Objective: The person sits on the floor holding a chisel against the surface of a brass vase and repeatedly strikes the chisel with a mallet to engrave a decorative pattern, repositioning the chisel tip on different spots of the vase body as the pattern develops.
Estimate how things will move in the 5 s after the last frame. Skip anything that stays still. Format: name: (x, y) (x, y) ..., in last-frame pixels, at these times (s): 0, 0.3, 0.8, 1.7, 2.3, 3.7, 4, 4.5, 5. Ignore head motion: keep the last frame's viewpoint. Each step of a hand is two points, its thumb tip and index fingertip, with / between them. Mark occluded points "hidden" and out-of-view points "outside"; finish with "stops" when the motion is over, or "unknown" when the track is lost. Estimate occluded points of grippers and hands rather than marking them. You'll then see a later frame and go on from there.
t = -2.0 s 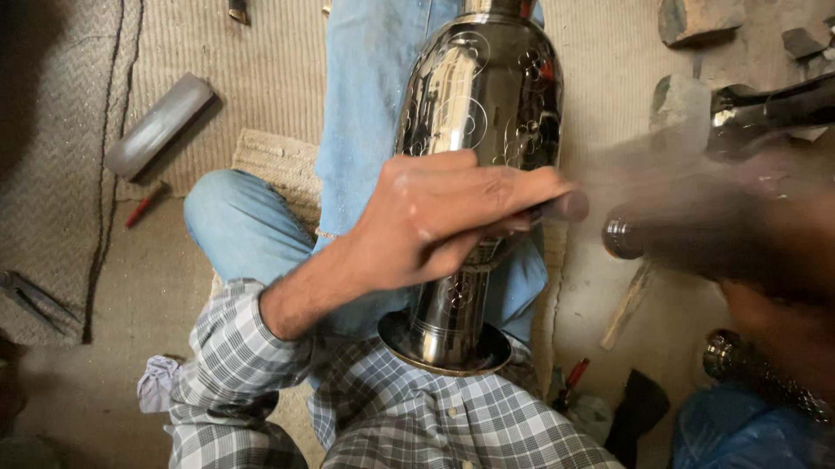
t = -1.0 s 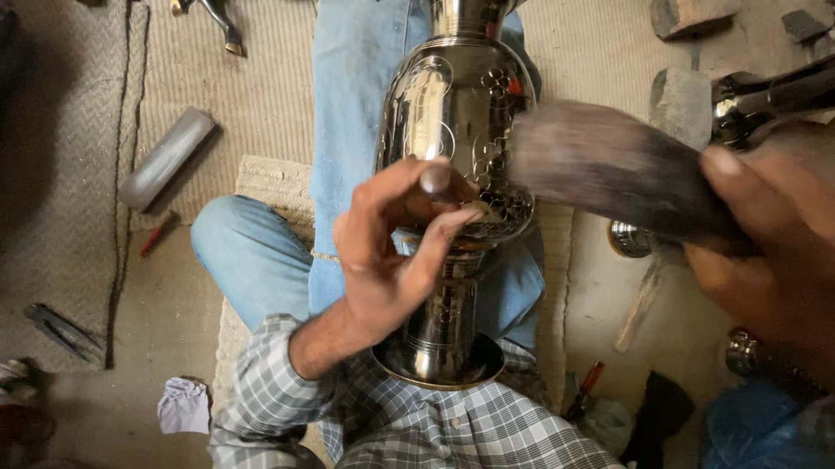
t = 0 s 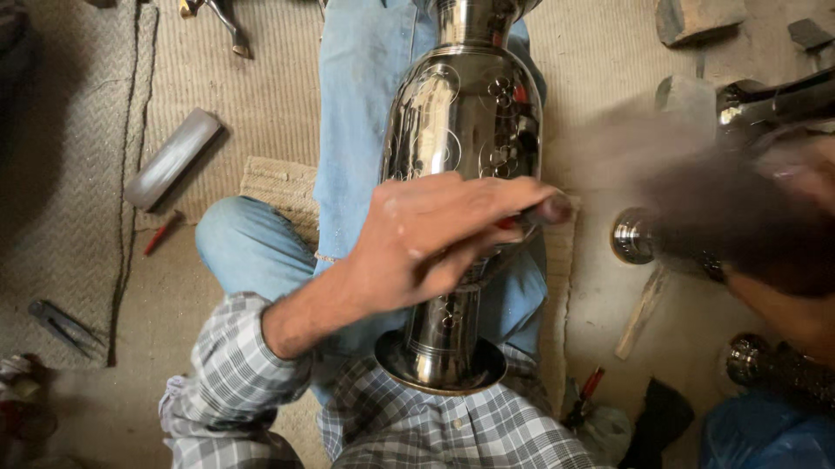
red-banded metal chisel: (524, 216) (555, 239) (554, 252) (558, 276) (566, 262) (569, 266) (561, 280) (567, 249) (554, 216)
dark wooden mallet stick: (705, 195) (673, 241) (668, 280) (719, 323) (741, 319) (709, 339) (706, 381) (717, 295) (736, 229)
left hand: (503, 232)/(536, 188) (518, 236)/(587, 213) (532, 254)/(595, 239) (484, 247)/(594, 265) (507, 240)/(600, 237) (541, 278)/(631, 267) (525, 290)/(623, 292) (501, 251)/(617, 236) (493, 236)/(576, 181)
right hand: (688, 245)/(691, 203) (681, 289)/(689, 264) (638, 302)/(693, 265) (631, 308)/(662, 296) (662, 291)/(698, 306) (616, 327)/(638, 334) (660, 358)/(669, 347) (626, 304)/(667, 290) (670, 263)/(688, 246)

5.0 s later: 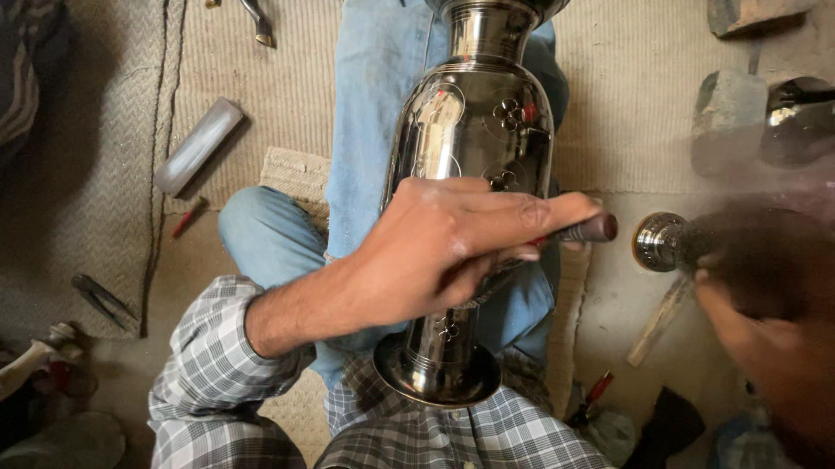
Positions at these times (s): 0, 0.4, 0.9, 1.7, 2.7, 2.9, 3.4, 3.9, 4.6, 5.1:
red-banded metal chisel: (564, 233) (543, 229) (503, 214) (443, 223) (490, 219) (516, 232) (566, 251) (556, 298) (540, 218) (497, 199)
dark wooden mallet stick: (770, 248) (663, 207) (650, 170) (610, 193) (644, 188) (668, 199) (690, 287) (743, 396) (666, 229) (813, 125)
left hand: (501, 247)/(588, 201) (484, 252)/(545, 195) (476, 238)/(502, 175) (462, 232)/(429, 196) (495, 233)/(490, 185) (503, 250)/(531, 197) (547, 277)/(614, 244) (518, 310)/(612, 317) (513, 236)/(564, 182) (503, 217)/(499, 144)
right hand: (694, 277)/(715, 261) (721, 264)/(734, 243) (722, 246)/(712, 150) (732, 246)/(649, 165) (697, 234)/(706, 126) (705, 262)/(717, 158) (622, 321)/(658, 309) (665, 349)/(681, 344) (690, 284)/(708, 233) (732, 228)/(757, 221)

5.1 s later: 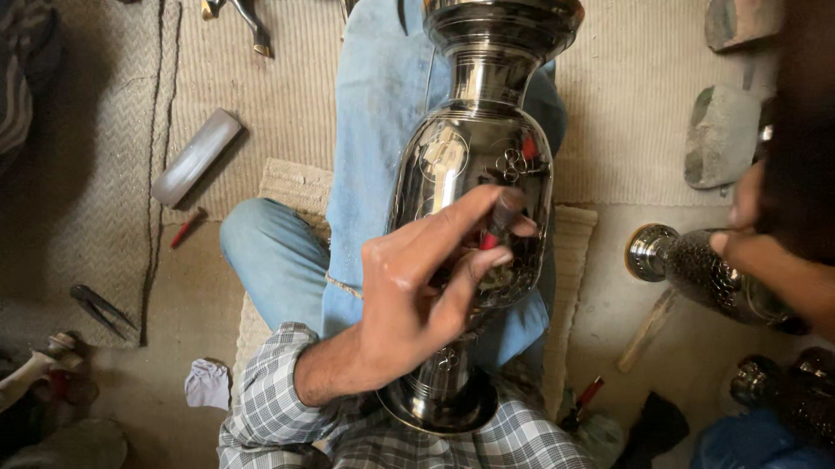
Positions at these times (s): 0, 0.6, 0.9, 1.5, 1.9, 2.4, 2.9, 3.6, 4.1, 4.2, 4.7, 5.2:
red-banded metal chisel: (496, 228) (495, 236) (477, 238) (458, 253) (468, 236) (481, 215) (494, 195) (565, 274) (559, 316) (555, 323) (568, 305) (565, 305)
dark wooden mallet stick: (802, 143) (632, 159) (650, 111) (642, 129) (589, 217) (568, 216) (698, 332) (740, 426) (671, 365) (743, 415) (752, 378) (780, 412)
left hand: (501, 245)/(499, 177) (492, 250)/(499, 193) (481, 251)/(479, 206) (476, 262)/(453, 226) (466, 270)/(431, 251) (464, 273)/(418, 247) (506, 230)/(509, 147) (534, 290)/(620, 258) (523, 323)/(623, 326) (516, 324)/(614, 340) (535, 315)/(630, 313) (511, 291)/(625, 309)
right hand: (721, 241)/(745, 235) (694, 225)/(680, 137) (699, 221)/(660, 104) (739, 205)/(714, 106) (733, 244)/(627, 187) (727, 246)/(622, 173) (563, 322)/(679, 272) (759, 424)/(749, 387) (630, 363)/(647, 371) (631, 373)/(660, 376) (640, 370)/(676, 375) (665, 355)/(682, 362)

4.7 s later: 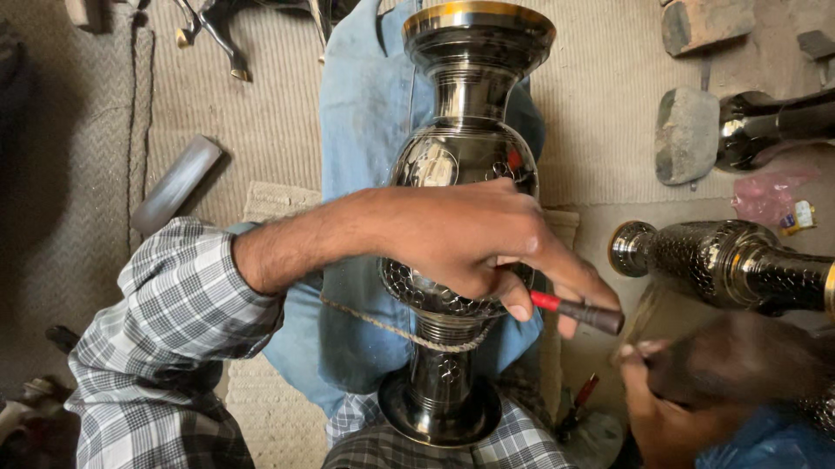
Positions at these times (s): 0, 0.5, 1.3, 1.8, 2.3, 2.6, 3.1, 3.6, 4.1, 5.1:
red-banded metal chisel: (561, 306) (559, 306) (485, 232) (490, 233) (521, 238) (546, 263) (548, 260) (549, 288) (537, 254) (438, 239)
dark wooden mallet stick: (737, 362) (766, 393) (684, 135) (673, 102) (775, 179) (720, 247) (771, 288) (704, 288) (777, 196) (773, 33)
left hand: (529, 318)/(621, 309) (505, 297)/(616, 306) (490, 250)/(488, 186) (496, 248)/(492, 188) (514, 263)/(541, 192) (529, 292)/(583, 232) (539, 293)/(601, 231) (525, 299)/(601, 268) (506, 277)/(560, 230) (464, 252)/(427, 207)
right hand: (632, 364)/(667, 366) (654, 347)/(671, 353) (709, 243)/(705, 160) (712, 218)/(705, 147) (713, 274)/(725, 213) (692, 307)/(703, 272) (677, 322)/(697, 324) (701, 319)/(723, 310) (708, 291)/(719, 252) (760, 168)/(756, 130)

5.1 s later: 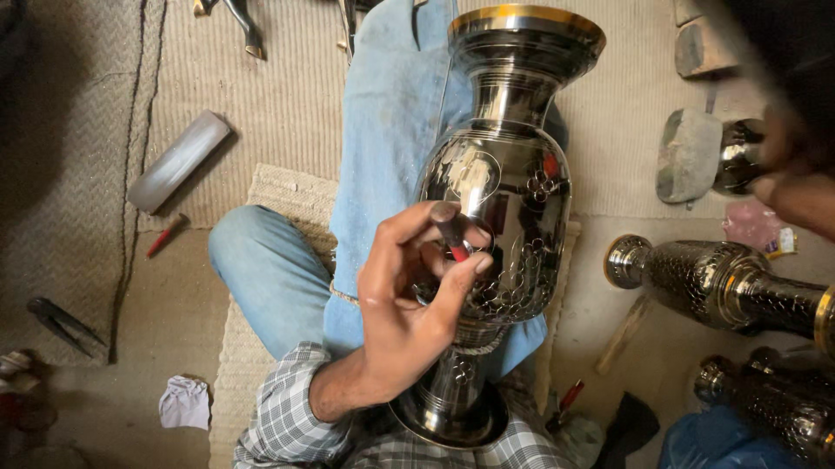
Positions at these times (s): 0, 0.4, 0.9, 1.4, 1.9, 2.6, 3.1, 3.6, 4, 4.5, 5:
red-banded metal chisel: (454, 240) (460, 236) (546, 246) (570, 278) (568, 323) (485, 219) (532, 235) (558, 278) (561, 309) (556, 334) (535, 225)
dark wooden mallet stick: (783, 65) (610, 170) (798, 204) (702, 281) (772, 402) (730, 148) (678, 191) (771, 265) (796, 379) (689, 369) (795, 224)
left hand: (478, 255)/(446, 206) (488, 250)/(450, 203) (536, 280)/(570, 219) (552, 300)/(615, 259) (501, 297)/(606, 322) (501, 250)/(485, 181) (528, 270)/(553, 200) (542, 296)/(600, 262) (536, 321)/(596, 295) (531, 331)/(612, 351) (528, 262)/(556, 192)
right hand: (756, 194)/(756, 158) (701, 214)/(696, 163) (728, 266)/(716, 241) (688, 337)/(699, 312) (678, 357)/(715, 354) (718, 231)/(730, 202) (713, 265)/(729, 149) (700, 321)/(730, 255) (709, 348)/(728, 342) (693, 355)/(727, 343) (714, 289)/(746, 263)

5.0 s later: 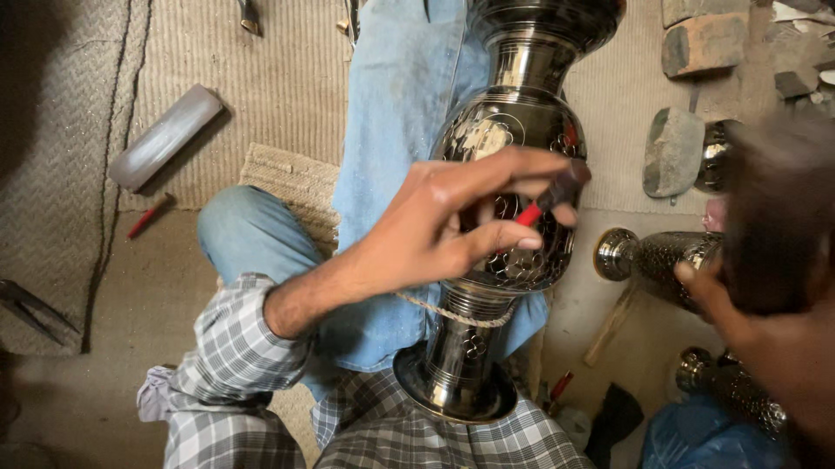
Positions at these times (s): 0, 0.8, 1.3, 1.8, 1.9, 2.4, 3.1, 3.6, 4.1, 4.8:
red-banded metal chisel: (540, 205) (531, 206) (492, 215) (462, 223) (464, 230) (455, 226) (489, 227) (524, 223) (550, 245) (564, 277)
dark wooden mallet stick: (776, 215) (750, 108) (644, 145) (607, 129) (611, 173) (631, 72) (667, 139) (699, 164) (808, 236) (719, 293)
left hand: (533, 241)/(562, 172) (527, 229)/(536, 165) (497, 225)/(489, 171) (487, 241)/(449, 204) (490, 234)/(443, 202) (489, 244)/(439, 209) (503, 244)/(486, 202) (531, 250)/(536, 189) (531, 255)/(571, 221) (545, 305)/(602, 270)
right hand: (700, 278)/(730, 252) (707, 218)/(727, 160) (719, 201)/(694, 109) (691, 173)/(640, 101) (674, 192)/(620, 110) (711, 163)/(644, 104) (733, 197)/(721, 145) (734, 229)/(728, 180) (718, 293)/(725, 248) (701, 326)/(726, 312)

